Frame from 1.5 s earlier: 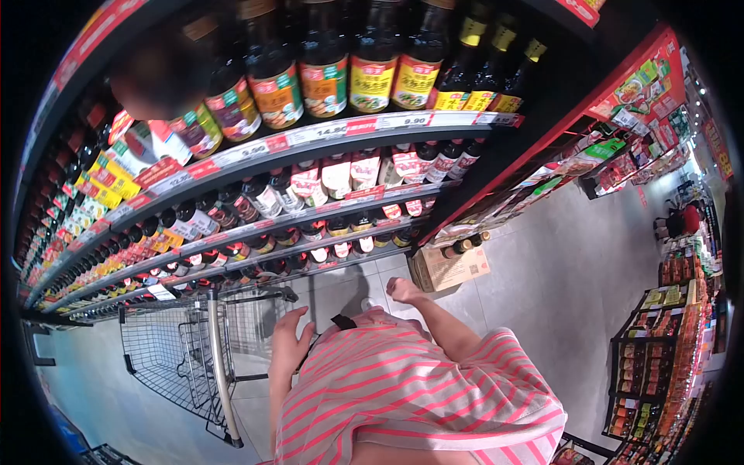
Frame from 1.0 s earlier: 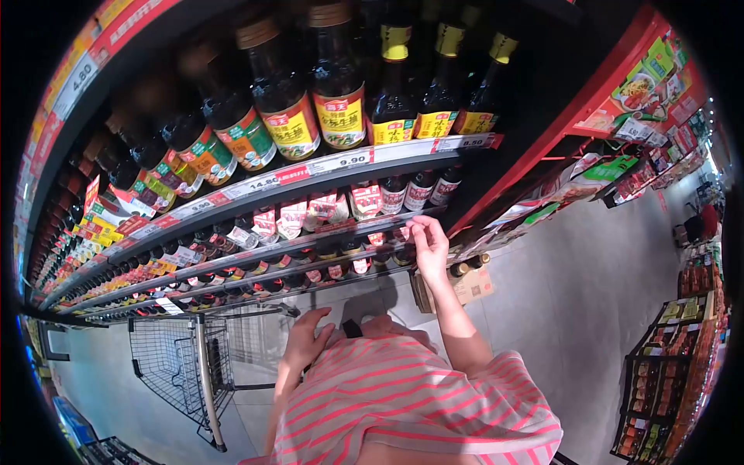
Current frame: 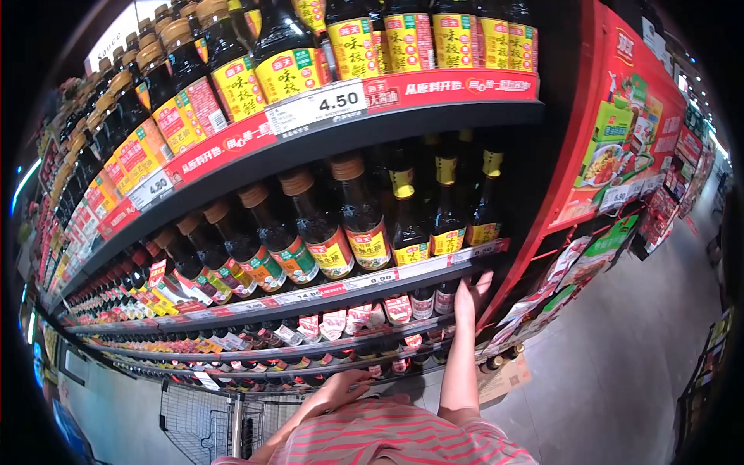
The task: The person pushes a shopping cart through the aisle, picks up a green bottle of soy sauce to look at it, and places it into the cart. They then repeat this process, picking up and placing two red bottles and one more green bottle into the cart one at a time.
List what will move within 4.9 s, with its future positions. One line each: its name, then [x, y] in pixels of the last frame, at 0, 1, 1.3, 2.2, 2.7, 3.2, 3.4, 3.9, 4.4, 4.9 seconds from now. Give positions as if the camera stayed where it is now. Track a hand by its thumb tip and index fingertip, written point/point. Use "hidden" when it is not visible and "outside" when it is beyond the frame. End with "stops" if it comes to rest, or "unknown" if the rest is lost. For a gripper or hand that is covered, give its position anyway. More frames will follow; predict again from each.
wire shopping cart: [209, 424] [209, 424] [209, 424] [209, 424] [209, 424] [211, 432] [211, 429] [187, 425] [162, 422] [143, 420]
left hand: [367, 388]/[370, 372] [354, 399]/[354, 385] [346, 399]/[347, 387] [337, 429]/[332, 416] outside/[247, 464] outside outside outside [169, 464]/outside [145, 456]/[144, 461]
right hand: [466, 273]/[483, 269] [447, 271]/[465, 263] [468, 275]/[487, 267] [386, 363]/[384, 360] [341, 397]/[345, 398] [226, 387]/[225, 375] [228, 385]/[231, 385] [195, 380]/[200, 383] [162, 377]/[166, 380] [141, 379]/[145, 383]

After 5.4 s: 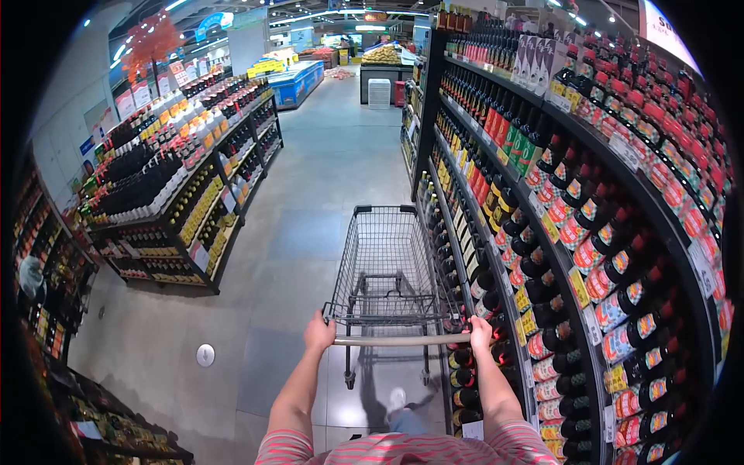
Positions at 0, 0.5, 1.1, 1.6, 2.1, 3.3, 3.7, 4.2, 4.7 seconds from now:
wire shopping cart: [386, 271] [391, 214] [396, 178] [398, 162] [407, 161] [418, 149] [422, 142] [421, 145] [419, 148]
left hand: [332, 321]/[320, 311] [341, 253]/[330, 246] [347, 208]/[340, 200] [357, 188]/[357, 179] [363, 184]/[363, 177] [387, 163]/[389, 153] [438, 173]/[446, 169] [434, 180]/[442, 178] [432, 183]/[437, 183]
right hand: [474, 316]/[468, 320] [460, 253]/[455, 256] [449, 212]/[446, 217] [450, 197]/[449, 206] [451, 193]/[451, 201] [462, 198]/[458, 205] [488, 177]/[488, 180] [526, 131]/[538, 128] [533, 132]/[550, 131]

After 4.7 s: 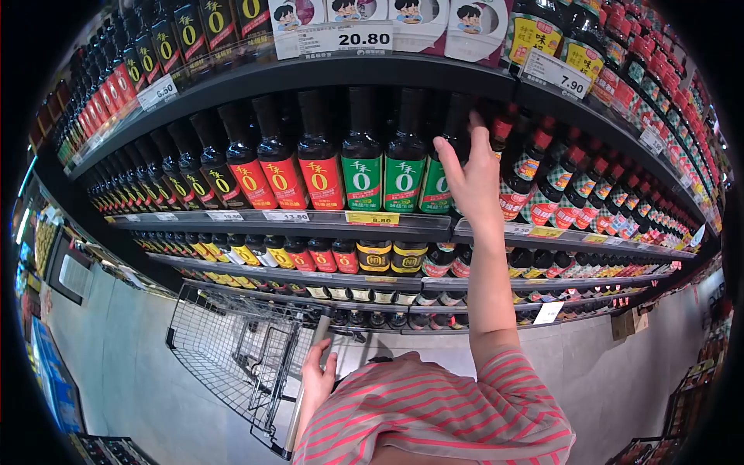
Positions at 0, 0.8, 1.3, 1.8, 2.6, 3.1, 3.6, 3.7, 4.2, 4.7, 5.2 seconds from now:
left hand: [332, 355]/[327, 342] [336, 357]/[331, 345] [336, 359]/[332, 347] [338, 359]/[334, 346] [384, 328]/[384, 301] [380, 344]/[379, 321] [363, 354]/[359, 332] [353, 352]/[348, 331] [321, 370]/[307, 353] stops
right hand: [441, 140]/[470, 115] [438, 125]/[463, 111] [444, 134]/[464, 126] [442, 132]/[462, 128] [443, 133]/[465, 126] [439, 128]/[463, 118] [438, 120]/[459, 111] [437, 121]/[458, 110] [438, 120]/[458, 114] [438, 121]/[458, 113] [438, 121]/[461, 106]

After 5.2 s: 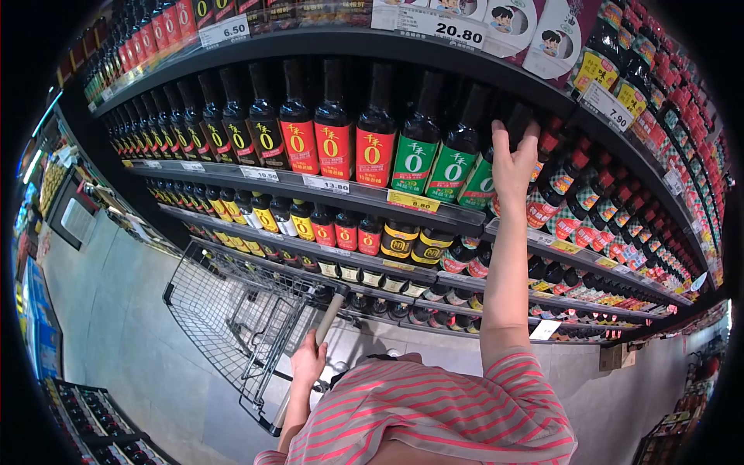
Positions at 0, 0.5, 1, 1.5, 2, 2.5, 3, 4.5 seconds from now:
green-label soy sauce bottle: [486, 176] [486, 175] [486, 174] [487, 174] [486, 175] [487, 175] [485, 178] [457, 248]
left hand: [325, 345]/[313, 330] [325, 345]/[313, 330] [325, 345]/[313, 330] [325, 345]/[313, 330] [325, 346]/[313, 332] [325, 346]/[313, 331] [325, 347]/[313, 331] [420, 283]/[429, 251]
right hand: [498, 122]/[518, 115] [498, 124]/[515, 118] [498, 124]/[514, 116] [499, 124]/[515, 117] [499, 124]/[520, 113] [498, 125]/[522, 112] [499, 123]/[518, 114] [491, 179]/[477, 158]

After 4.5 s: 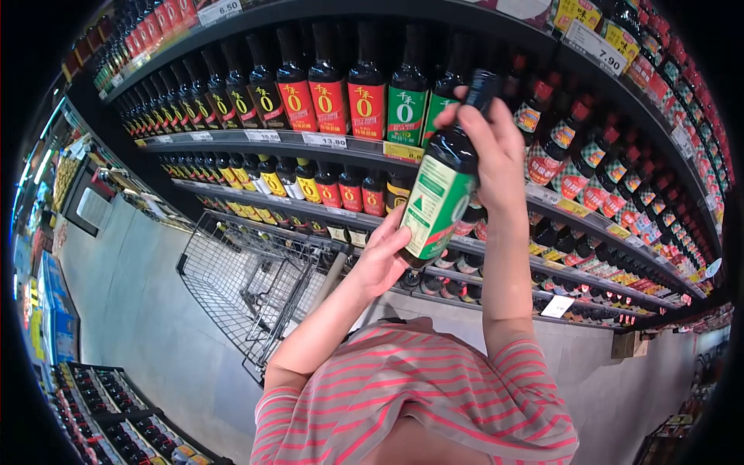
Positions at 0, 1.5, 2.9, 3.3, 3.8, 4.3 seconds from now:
green-label soy sauce bottle: [442, 186] [397, 259] [252, 247] [282, 269] [294, 271] [292, 271]
left hand: [405, 223]/[420, 198] [347, 258]/[373, 245] [246, 313]/[238, 307] [247, 328]/[243, 323] stops
right hand: [468, 111]/[456, 95] [432, 254]/[440, 213] [257, 237]/[251, 227] [273, 264]/[270, 260] [288, 270]/[284, 266] [288, 271]/[284, 263]

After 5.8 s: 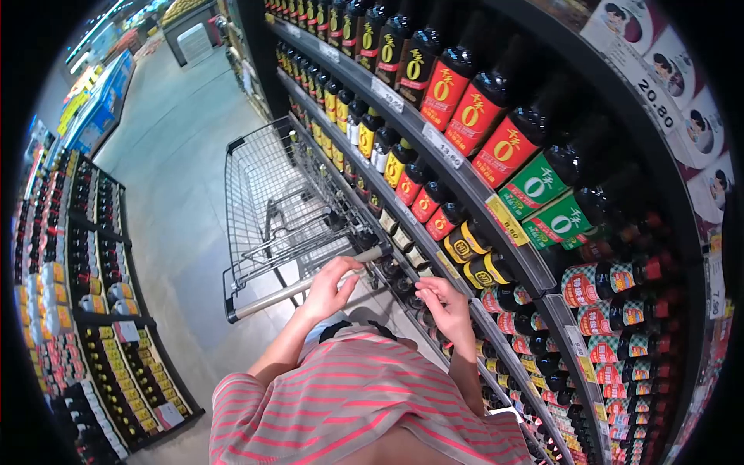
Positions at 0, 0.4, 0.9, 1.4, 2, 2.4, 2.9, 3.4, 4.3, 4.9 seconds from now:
green-label soy sauce bottle: [358, 238] [358, 238] [358, 238] [309, 211] [302, 201] [260, 169] [260, 172] [256, 171] [252, 182] [249, 185]
left hand: [356, 279]/[359, 269] [288, 270]/[288, 261] [265, 242]/[259, 226] [271, 247]/[269, 235] [271, 244]/[268, 234] [234, 215]/[240, 211] [283, 235]/[287, 212] [286, 239]/[278, 214] [269, 228]/[279, 224] [262, 231]/[273, 224]
right hand: [424, 293]/[423, 280] [370, 240]/[366, 233] [310, 187]/[311, 184] [324, 222]/[325, 214] [320, 208]/[321, 203] [290, 154]/[289, 145] [279, 137]/[279, 135] [273, 137]/[272, 134] [263, 156]/[263, 148] [265, 154]/[268, 150]

